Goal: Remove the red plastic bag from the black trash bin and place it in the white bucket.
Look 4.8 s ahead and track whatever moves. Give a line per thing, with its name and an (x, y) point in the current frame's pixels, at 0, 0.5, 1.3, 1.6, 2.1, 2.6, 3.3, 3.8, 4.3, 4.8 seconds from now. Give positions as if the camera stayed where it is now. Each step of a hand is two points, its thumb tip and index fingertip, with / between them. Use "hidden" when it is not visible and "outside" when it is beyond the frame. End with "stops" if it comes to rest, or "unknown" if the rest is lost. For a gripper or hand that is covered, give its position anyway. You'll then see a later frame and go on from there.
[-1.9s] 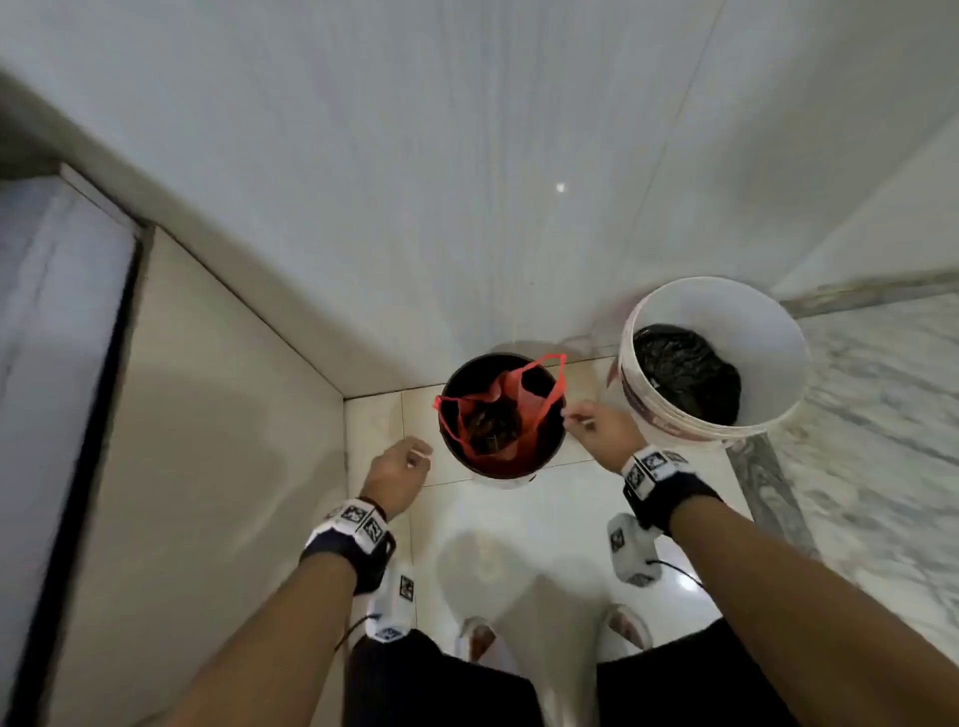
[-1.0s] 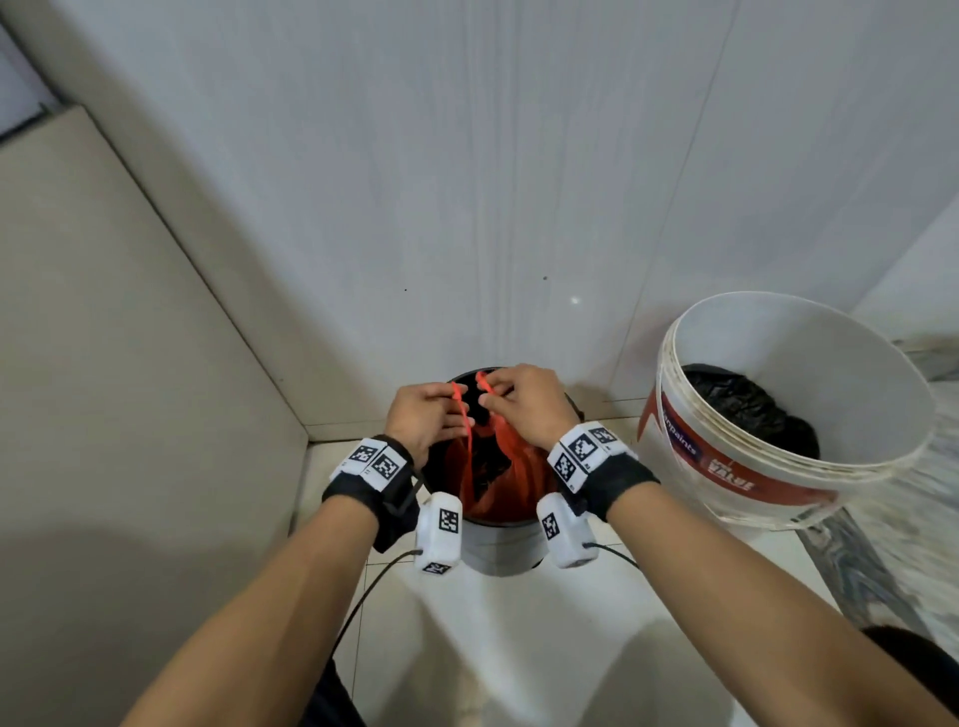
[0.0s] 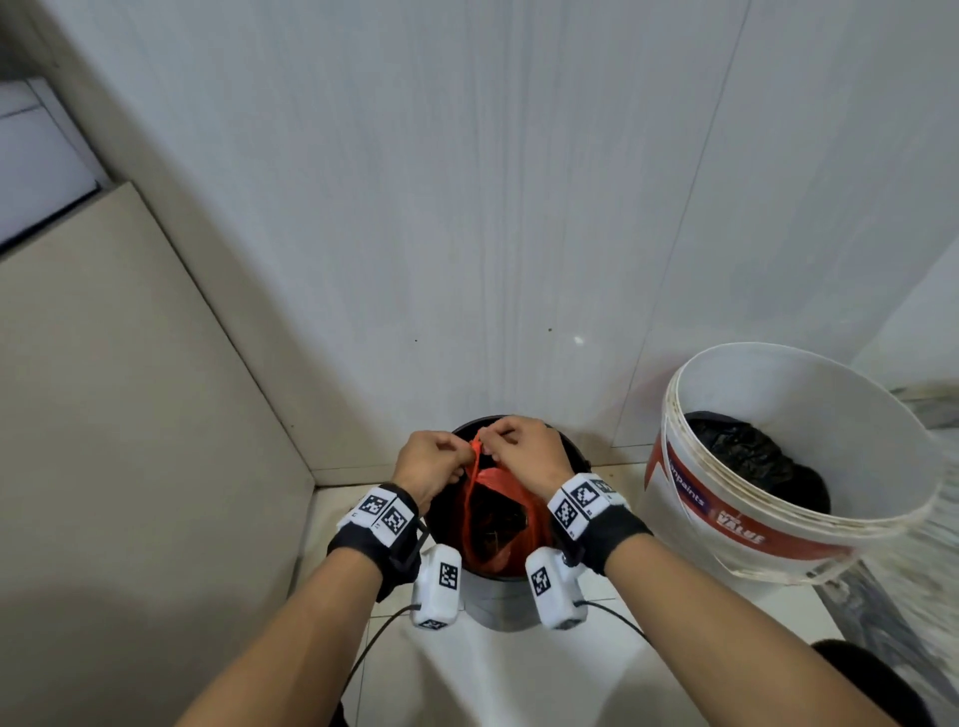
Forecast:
left hand: (472, 457)/(474, 457) (414, 466)/(420, 464) (446, 480)/(437, 481) (458, 462)/(446, 480) (477, 482)/(479, 473) (475, 479)/(472, 480) (493, 486)/(498, 478) (487, 481)/(480, 478) (469, 483)/(477, 480) (478, 487)/(476, 479)
right hand: (480, 434)/(481, 442) (546, 436)/(529, 439) (541, 470)/(539, 474) (531, 466)/(537, 479) (493, 487)/(495, 459) (473, 493)/(456, 466) (505, 465)/(513, 471) (507, 469)/(507, 466) (537, 472)/(514, 477) (527, 484)/(526, 482)

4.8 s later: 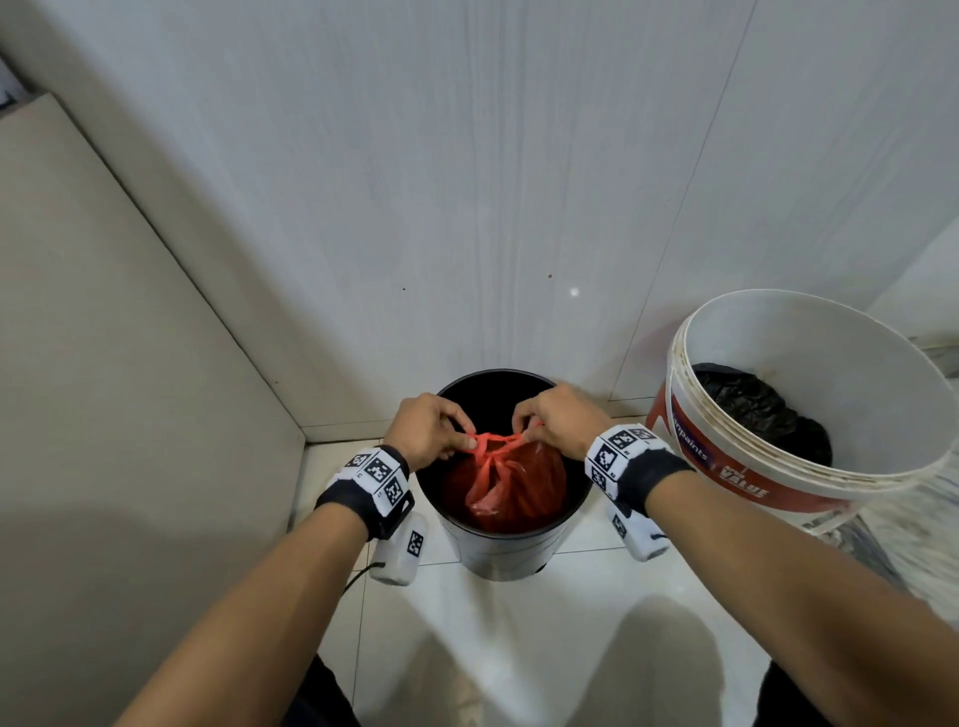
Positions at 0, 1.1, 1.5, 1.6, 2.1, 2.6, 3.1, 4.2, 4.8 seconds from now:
left hand: (473, 445)/(470, 436) (442, 458)/(451, 451) (436, 456)/(440, 460) (436, 457)/(439, 461) (477, 425)/(474, 427) (442, 403)/(448, 406) unknown
right hand: (524, 441)/(523, 439) (544, 448)/(541, 445) (563, 443)/(554, 455) (559, 446)/(550, 455) (484, 433)/(478, 423) (495, 416)/(500, 419) unknown

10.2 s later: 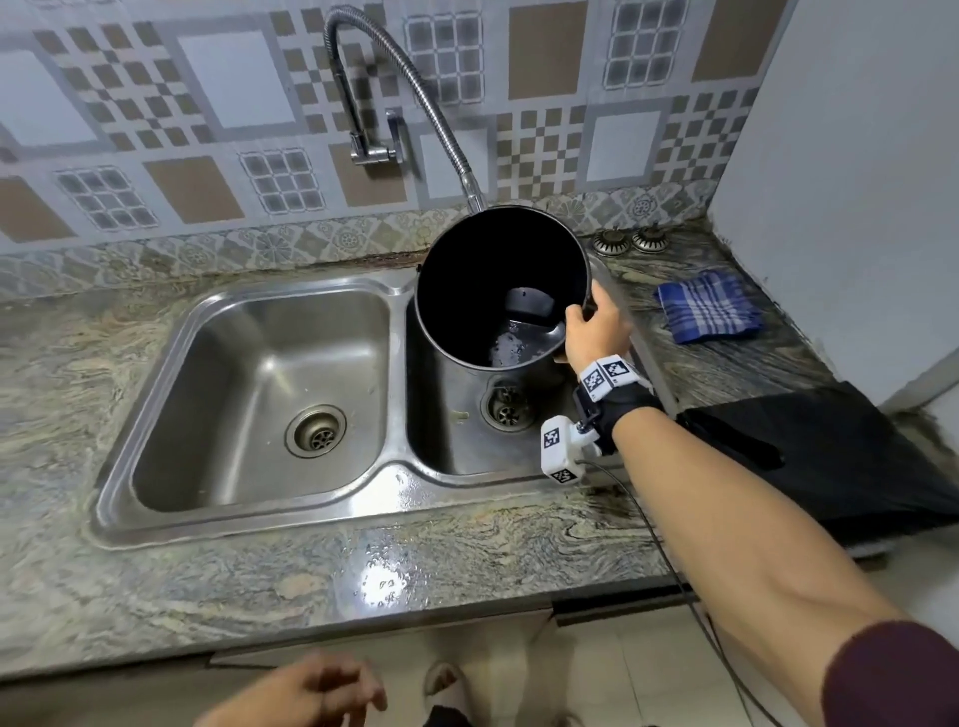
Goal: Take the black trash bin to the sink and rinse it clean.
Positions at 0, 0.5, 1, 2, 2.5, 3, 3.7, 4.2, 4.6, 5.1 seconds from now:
black trash bin: hidden (484, 293) (506, 314) (505, 309) (504, 310) (500, 312) (503, 322) (503, 324) (503, 319) (495, 349)

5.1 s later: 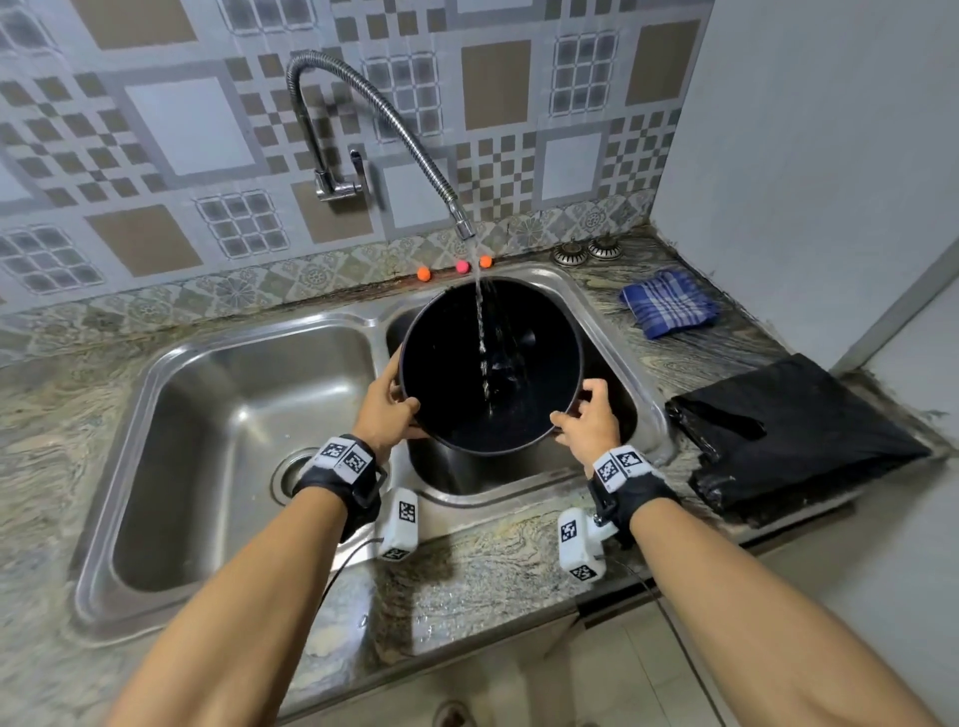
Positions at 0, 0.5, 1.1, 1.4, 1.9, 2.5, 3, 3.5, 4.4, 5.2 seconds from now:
black trash bin: (491, 364) (499, 340) (497, 337) (490, 341) (488, 345) (476, 351) (466, 344) (497, 329) (483, 343) (480, 334)
left hand: (415, 409)/(409, 346) (418, 351)/(419, 309) (415, 363)/(420, 306) (406, 332)/(412, 292) (419, 393)/(417, 341) (393, 339)/(407, 298) (402, 391)/(396, 352) (428, 376)/(416, 317) (404, 305)/(416, 271) (398, 353)/(395, 309)
right hand: (555, 414)/(570, 392) (580, 362)/(579, 340) (557, 373)/(577, 352) (568, 368)/(568, 334) (545, 411)/(564, 380) (552, 362)/(552, 333) (544, 375)/(544, 349) (558, 386)/(572, 359) (552, 390)/(550, 366) (537, 388)/(545, 379)

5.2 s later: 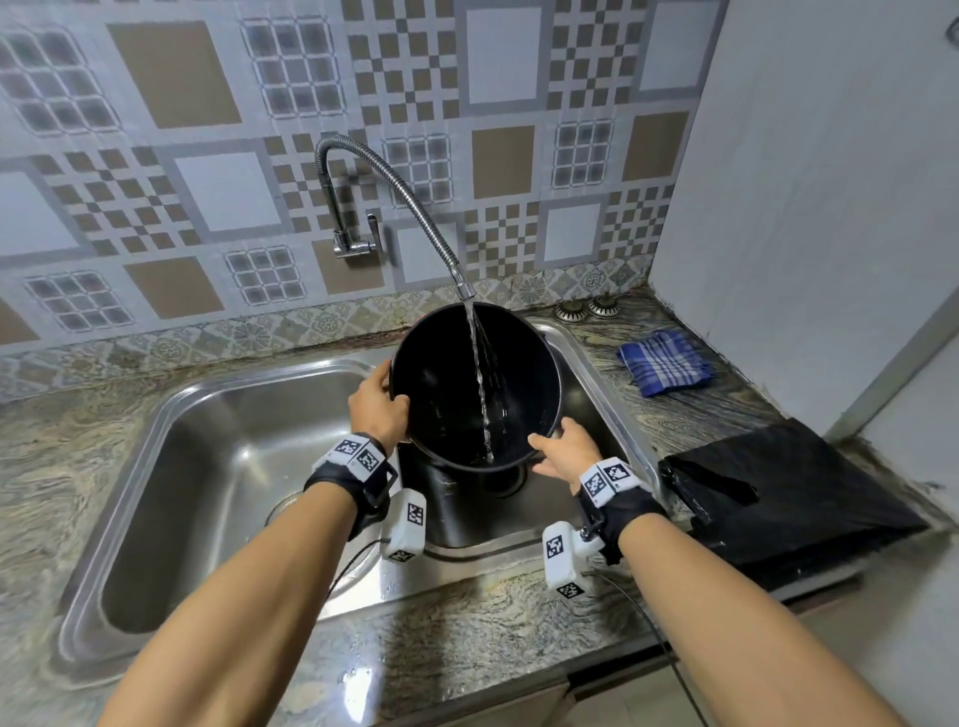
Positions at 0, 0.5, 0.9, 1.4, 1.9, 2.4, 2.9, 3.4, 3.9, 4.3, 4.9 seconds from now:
black trash bin: (477, 387) (468, 403) (482, 387) (475, 389) (483, 398) (486, 394) (475, 396) (505, 390) (481, 390) (476, 398) (467, 383)
left hand: (397, 403)/(397, 360) (400, 363)/(414, 336) (426, 418)/(402, 379) (392, 403)/(392, 358) (413, 356)/(424, 329) (409, 407)/(412, 363) (397, 362)/(413, 326) (450, 391)/(418, 358) (398, 385)/(404, 346) (407, 344)/(422, 321) (392, 412)/(392, 369)
right hand: (530, 442)/(539, 433) (543, 423)/(543, 397) (535, 444)/(532, 427) (537, 422)/(550, 409) (551, 442)/(558, 417) (527, 456)/(527, 444) (549, 419)/(542, 392) (545, 462)/(556, 435) (543, 432)/(553, 423) (544, 431)/(542, 413) (520, 428)/(532, 430)

